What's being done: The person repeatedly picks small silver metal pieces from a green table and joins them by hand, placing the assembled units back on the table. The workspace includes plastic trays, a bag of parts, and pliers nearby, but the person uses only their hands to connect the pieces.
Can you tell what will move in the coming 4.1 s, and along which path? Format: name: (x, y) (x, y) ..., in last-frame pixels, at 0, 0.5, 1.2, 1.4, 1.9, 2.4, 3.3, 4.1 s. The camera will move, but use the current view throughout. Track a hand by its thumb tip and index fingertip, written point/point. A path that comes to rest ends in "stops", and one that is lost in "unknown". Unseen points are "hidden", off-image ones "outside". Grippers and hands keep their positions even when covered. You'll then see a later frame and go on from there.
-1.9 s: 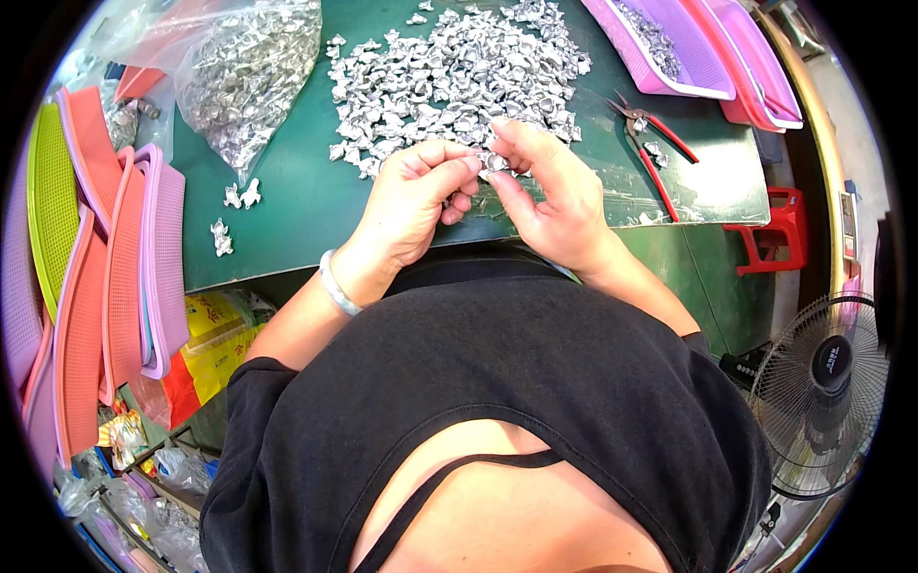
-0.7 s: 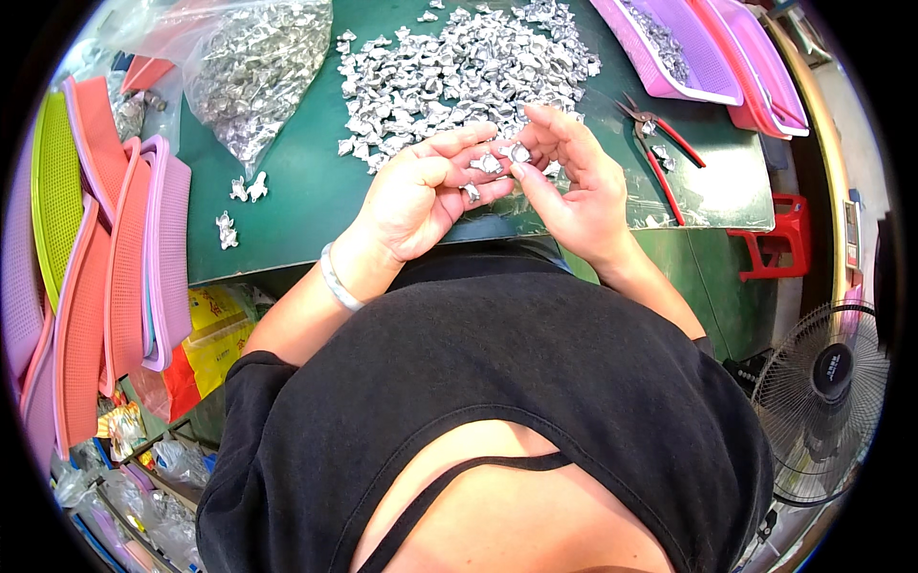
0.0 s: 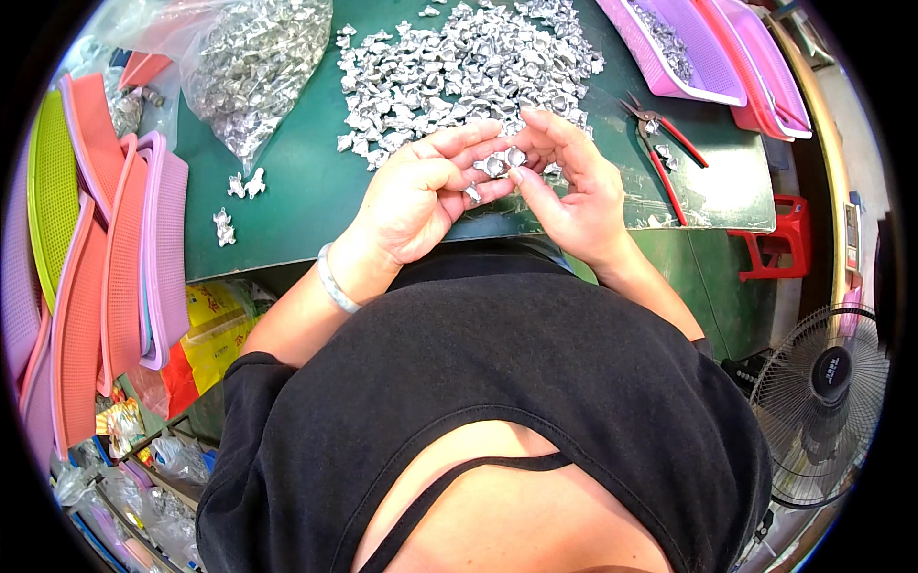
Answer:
handful of small silver metal pieces: (480, 178) (482, 178) (462, 187) (462, 187) (435, 180) (441, 208) stops
small silver metal piece: (515, 158) (513, 156) (495, 152) (494, 150) hidden hidden hidden hidden
small silver metal piece: hidden hidden hidden hidden (496, 169) (482, 167) (476, 167) hidden
left hand: (468, 174)/(498, 127) (467, 174)/(500, 131) (473, 143)/(487, 155) (472, 143)/(485, 153) (421, 134)/(453, 146) (462, 156)/(474, 174) (457, 165)/(470, 178) (462, 170)/(474, 171)
right hand: (520, 170)/(528, 113) (520, 168)/(530, 111) (511, 166)/(510, 108) (510, 163)/(508, 105) (515, 179)/(504, 133) (507, 176)/(502, 130) (519, 167)/(502, 127) (508, 167)/(487, 126)

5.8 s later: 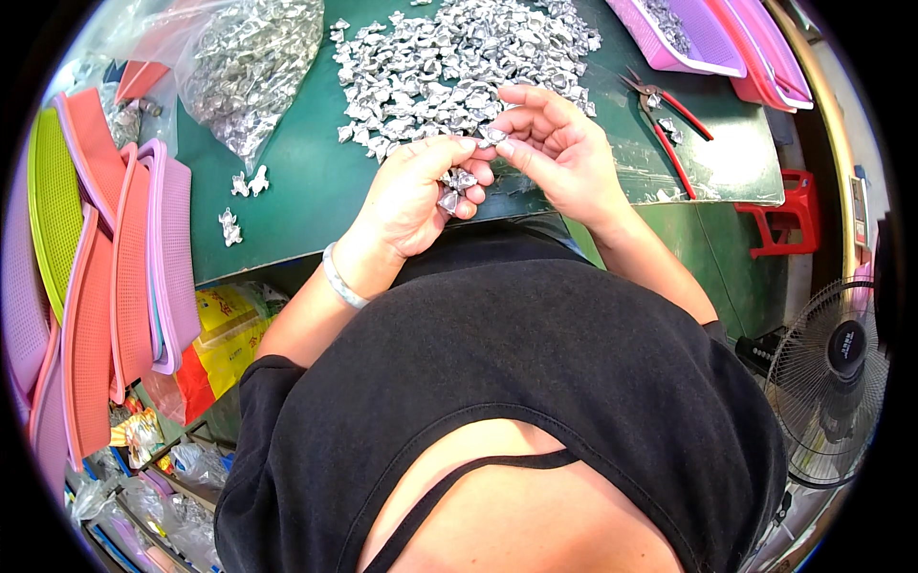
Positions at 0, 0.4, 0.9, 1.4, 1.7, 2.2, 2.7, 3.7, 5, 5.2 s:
small silver metal piece: hidden hidden hidden hidden hidden hidden hidden (516, 148) (495, 150) (474, 158)
right hand: (506, 143)/(500, 97) (502, 152)/(499, 95) (502, 154)/(498, 96) (505, 152)/(499, 100) (506, 151)/(500, 99) (510, 149)/(505, 100) (562, 91)/(566, 46) (531, 143)/(517, 103) (551, 144)/(534, 96) (558, 146)/(537, 104)

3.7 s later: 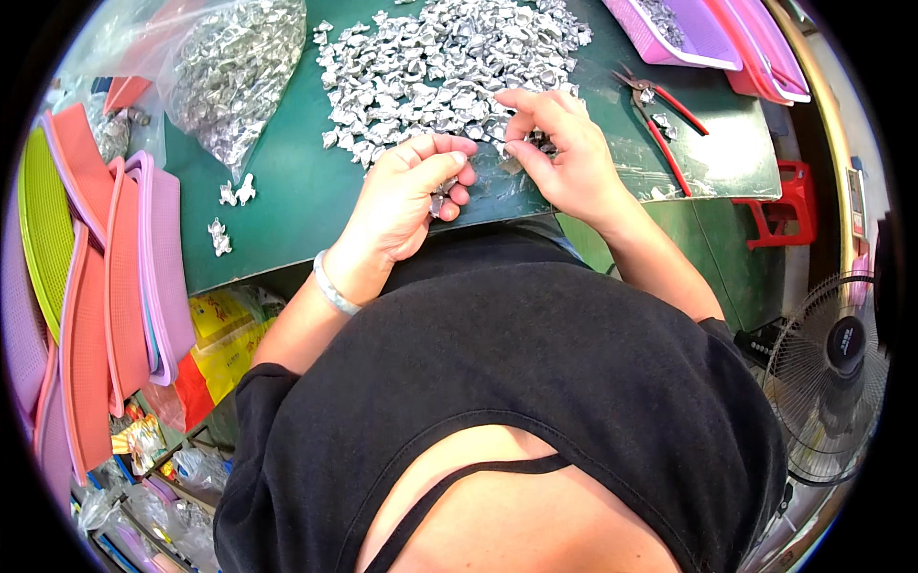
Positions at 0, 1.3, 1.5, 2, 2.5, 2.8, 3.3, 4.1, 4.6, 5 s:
handful of small silver metal pieces: (442, 195) (444, 191) (447, 185) (462, 196) (459, 190) stops
small silver metal piece: (503, 149) (482, 152) (461, 161) hidden hidden hidden hidden hidden hidden hidden
left hand: (461, 152)/(474, 154) (461, 143)/(469, 158) (448, 147)/(465, 153) (484, 154)/(494, 161) (477, 144)/(488, 164) (473, 143)/(487, 162) (474, 148)/(485, 159) (471, 145)/(484, 149) stops
right hand: (520, 143)/(503, 102) (540, 143)/(521, 95) (548, 145)/(524, 103) (532, 144)/(518, 94) (552, 146)/(536, 103) (557, 148)/(540, 103) (556, 146)/(540, 105) (528, 139)/(511, 99) (526, 146)/(516, 100) (520, 146)/(509, 107)

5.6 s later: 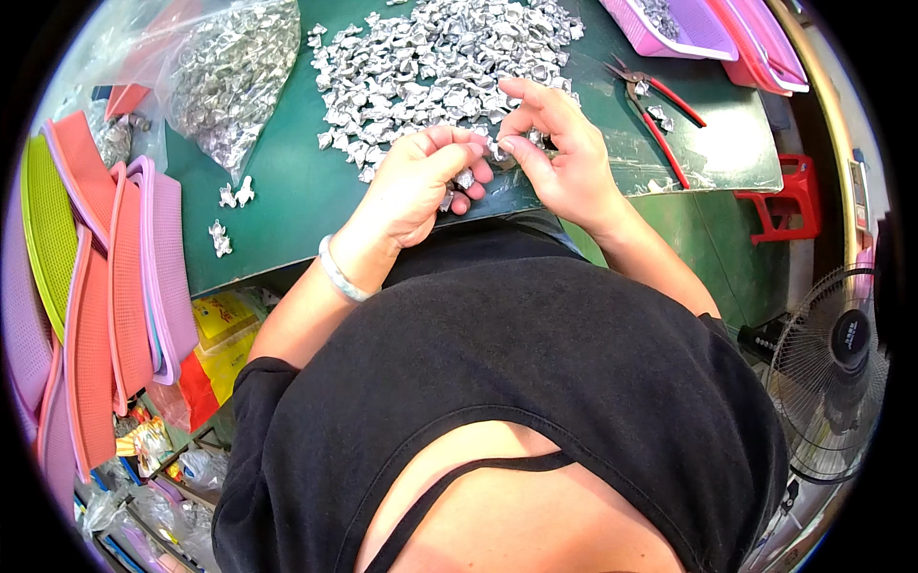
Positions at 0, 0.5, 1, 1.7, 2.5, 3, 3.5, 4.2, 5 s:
small silver metal piece: hidden hidden hidden (507, 123) (493, 138) hidden hidden hidden hidden
small silver metal piece: hidden hidden hidden hidden hidden (539, 134) (530, 133) (506, 151) (493, 141)
right hand: (513, 142)/(505, 92) (514, 134)/(507, 87) (551, 144)/(527, 101) (526, 114)/(509, 76) (519, 135)/(505, 85) outside (547, 130)/(531, 91) (524, 148)/(491, 111) (516, 147)/(499, 92)

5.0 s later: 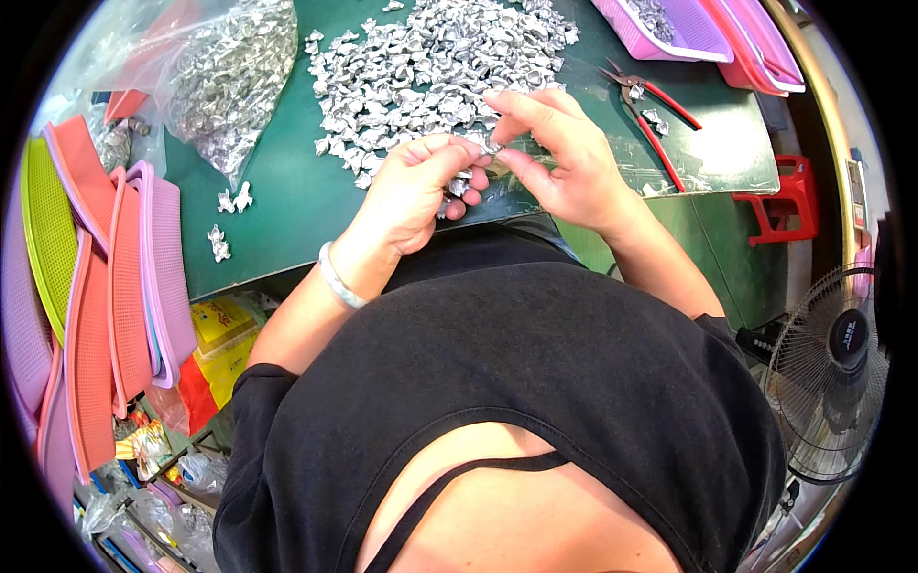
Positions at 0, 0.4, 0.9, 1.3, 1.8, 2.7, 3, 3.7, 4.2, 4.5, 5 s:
small silver metal piece: (488, 148) (485, 145) (486, 144) (522, 125) hidden hidden hidden hidden hidden hidden hidden
small silver metal piece: hidden hidden hidden hidden hidden (509, 134) (500, 138) (491, 143) (488, 145) stops
right hand: (510, 153)/(492, 99) (514, 150)/(496, 93) (514, 152)/(498, 92) (543, 108)/(530, 55) (599, 65)/(598, 31) (526, 139)/(498, 103) (520, 146)/(499, 103) (513, 153)/(500, 91) (513, 151)/(496, 91) (515, 151)/(496, 91) (510, 157)/(494, 93)

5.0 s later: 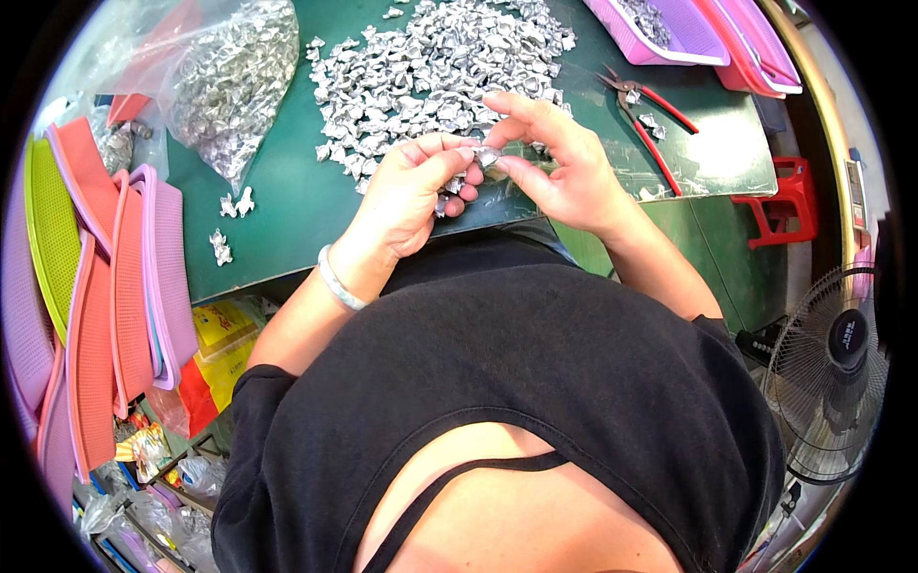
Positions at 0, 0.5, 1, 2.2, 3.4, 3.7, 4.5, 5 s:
handful of small silver metal pieces: (449, 191) (452, 194) (442, 169) hidden hidden hidden hidden hidden
left hand: (466, 150)/(477, 151) (469, 153)/(480, 156) (453, 130)/(466, 134) unknown
right hand: (508, 163)/(491, 100) (508, 165)/(494, 102) (561, 80)/(553, 41) (663, 46)/(667, 14) (528, 158)/(514, 120) (528, 168)/(522, 118) (519, 151)/(513, 110) (519, 150)/(504, 111)

